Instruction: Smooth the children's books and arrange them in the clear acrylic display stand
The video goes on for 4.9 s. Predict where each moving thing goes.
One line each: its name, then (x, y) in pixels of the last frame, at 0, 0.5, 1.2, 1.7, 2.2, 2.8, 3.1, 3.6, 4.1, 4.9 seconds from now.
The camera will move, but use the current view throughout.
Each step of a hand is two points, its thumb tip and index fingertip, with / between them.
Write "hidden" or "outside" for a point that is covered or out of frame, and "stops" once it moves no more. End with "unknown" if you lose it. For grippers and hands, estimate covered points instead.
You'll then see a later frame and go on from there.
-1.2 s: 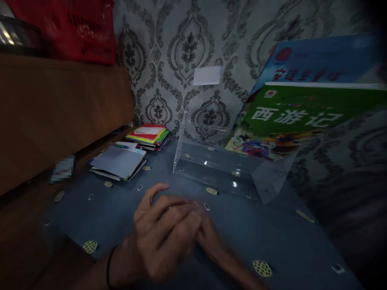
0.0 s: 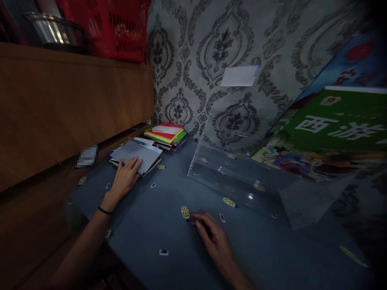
gray notebook: (136, 155) (135, 156) (156, 187) (189, 230) (189, 231) (190, 232) (191, 230) (191, 231) (191, 232) (201, 228)
left hand: (136, 171)/(142, 161) (136, 171)/(141, 163) (165, 204)/(171, 199) outside/(215, 254) (171, 203)/(174, 189) (204, 280)/(214, 234) (202, 279)/(216, 237) (198, 277)/(203, 245) (206, 284)/(214, 238) (216, 249)/(204, 252)
right hand: (196, 220)/(189, 217) (197, 221)/(189, 219) (201, 218)/(194, 207) (215, 226)/(211, 215) (217, 227)/(211, 215) (218, 229)/(211, 216) (223, 230)/(215, 216) (172, 228)/(166, 215) (179, 209)/(171, 200) (233, 257)/(216, 229)

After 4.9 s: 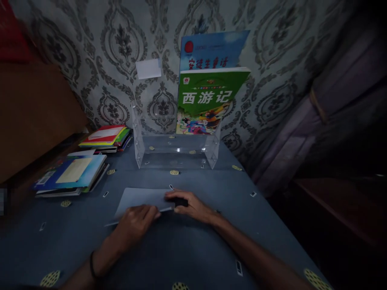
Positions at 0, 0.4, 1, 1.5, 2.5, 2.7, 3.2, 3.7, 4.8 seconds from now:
gray notebook: (143, 204) (173, 188) (176, 200) (176, 203) stops
left hand: (158, 212)/(154, 220) (153, 176)/(148, 193) (154, 179)/(151, 177) (176, 192)/(175, 176) (160, 201)/(159, 181) (159, 200)/(156, 177) (160, 200)/(155, 176) (168, 252)/(171, 212) (165, 195)/(163, 194)
right hand: (171, 210)/(164, 198) (177, 197)/(178, 198) (181, 186)/(177, 185) (182, 180)/(180, 187) (181, 188)/(180, 187) (180, 186)/(175, 181) (178, 185)/(170, 177) (183, 185)/(176, 177) (187, 204)/(182, 189)

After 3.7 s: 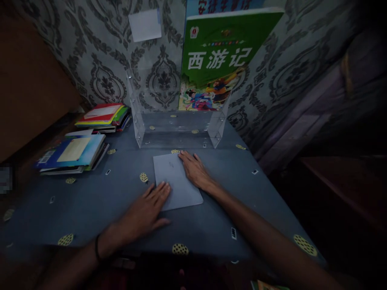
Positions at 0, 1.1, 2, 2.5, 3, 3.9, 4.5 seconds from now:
gray notebook: (176, 181) (176, 180) (187, 160) (177, 193) (178, 195) (181, 196) (181, 193)
left hand: (169, 221)/(172, 188) (166, 173)/(164, 172) (171, 158)/(174, 159) (174, 171)/(173, 166) (169, 172)/(171, 168) (155, 196)/(162, 184) (153, 198)/(163, 185)
right hand: (184, 164)/(177, 156) (188, 181)/(184, 168) (201, 164)/(198, 161) (175, 179)/(169, 162) (188, 172)/(181, 162) (182, 183)/(174, 171) (180, 230)/(168, 203)

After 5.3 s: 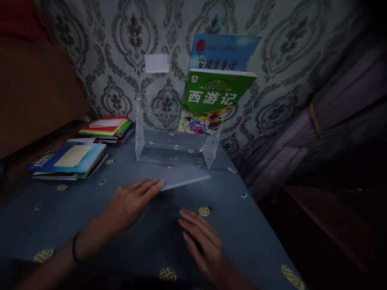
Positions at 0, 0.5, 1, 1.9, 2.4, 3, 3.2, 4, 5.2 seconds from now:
gray notebook: (172, 179) (168, 194) (167, 194) (193, 177) (219, 98) (217, 89) (218, 87) (206, 107) (208, 107)
left hand: (147, 194)/(164, 185) (143, 217)/(159, 207) (154, 211)/(156, 211) (171, 174)/(168, 185) (186, 108)/(178, 118) (191, 96)/(185, 105) (192, 95)/(185, 103) (185, 111)/(181, 113) (189, 109)/(179, 114)
right hand: (188, 233)/(176, 220) (156, 229)/(158, 194) (185, 210)/(182, 192) (201, 181)/(201, 186) (230, 108)/(226, 111) (228, 97)/(226, 101) (229, 95)/(226, 99) (223, 113)/(225, 110) (223, 111)/(222, 110)

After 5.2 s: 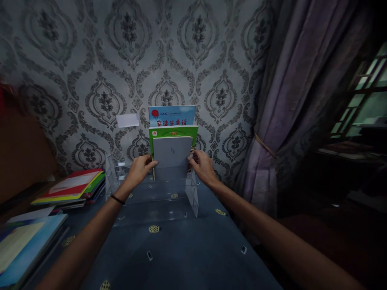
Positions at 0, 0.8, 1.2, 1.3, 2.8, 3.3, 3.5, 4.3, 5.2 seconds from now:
blue picture book with cartoon carp: (18, 246) (18, 246) (18, 246) (18, 246) outside (19, 262) (30, 282) outside outside
left hand: (157, 161)/(149, 167) (156, 161)/(149, 167) (155, 163)/(150, 167) (153, 164)/(151, 164) (21, 268)/(37, 244) (59, 272)/(66, 259) outside/(86, 281) outside outside
right hand: (188, 158)/(187, 156) (189, 158)/(188, 154) (188, 159)/(188, 155) (188, 159)/(188, 154) (147, 264)/(144, 264) (147, 264)/(143, 266) (147, 264)/(143, 268) outside outside

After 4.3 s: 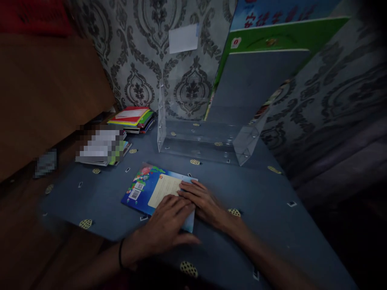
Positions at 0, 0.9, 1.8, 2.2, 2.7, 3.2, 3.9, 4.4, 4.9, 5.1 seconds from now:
blue picture book with cartoon carp: (160, 194) (167, 195) (179, 184) (186, 201) (182, 199) (178, 198) (177, 196) (175, 201) (172, 206) (173, 207)
left hand: (203, 247)/(198, 209) (147, 214)/(154, 182) (138, 172)/(134, 170) (154, 169)/(152, 172) (157, 174)/(157, 175) (169, 183)/(173, 178) (168, 180)/(172, 176) stops
right hand: (189, 203)/(176, 193) (189, 199)/(176, 191) (199, 184)/(197, 189) (201, 181)/(200, 179) (207, 182)/(204, 177) (174, 191)/(171, 182) (189, 183)/(188, 170) stops

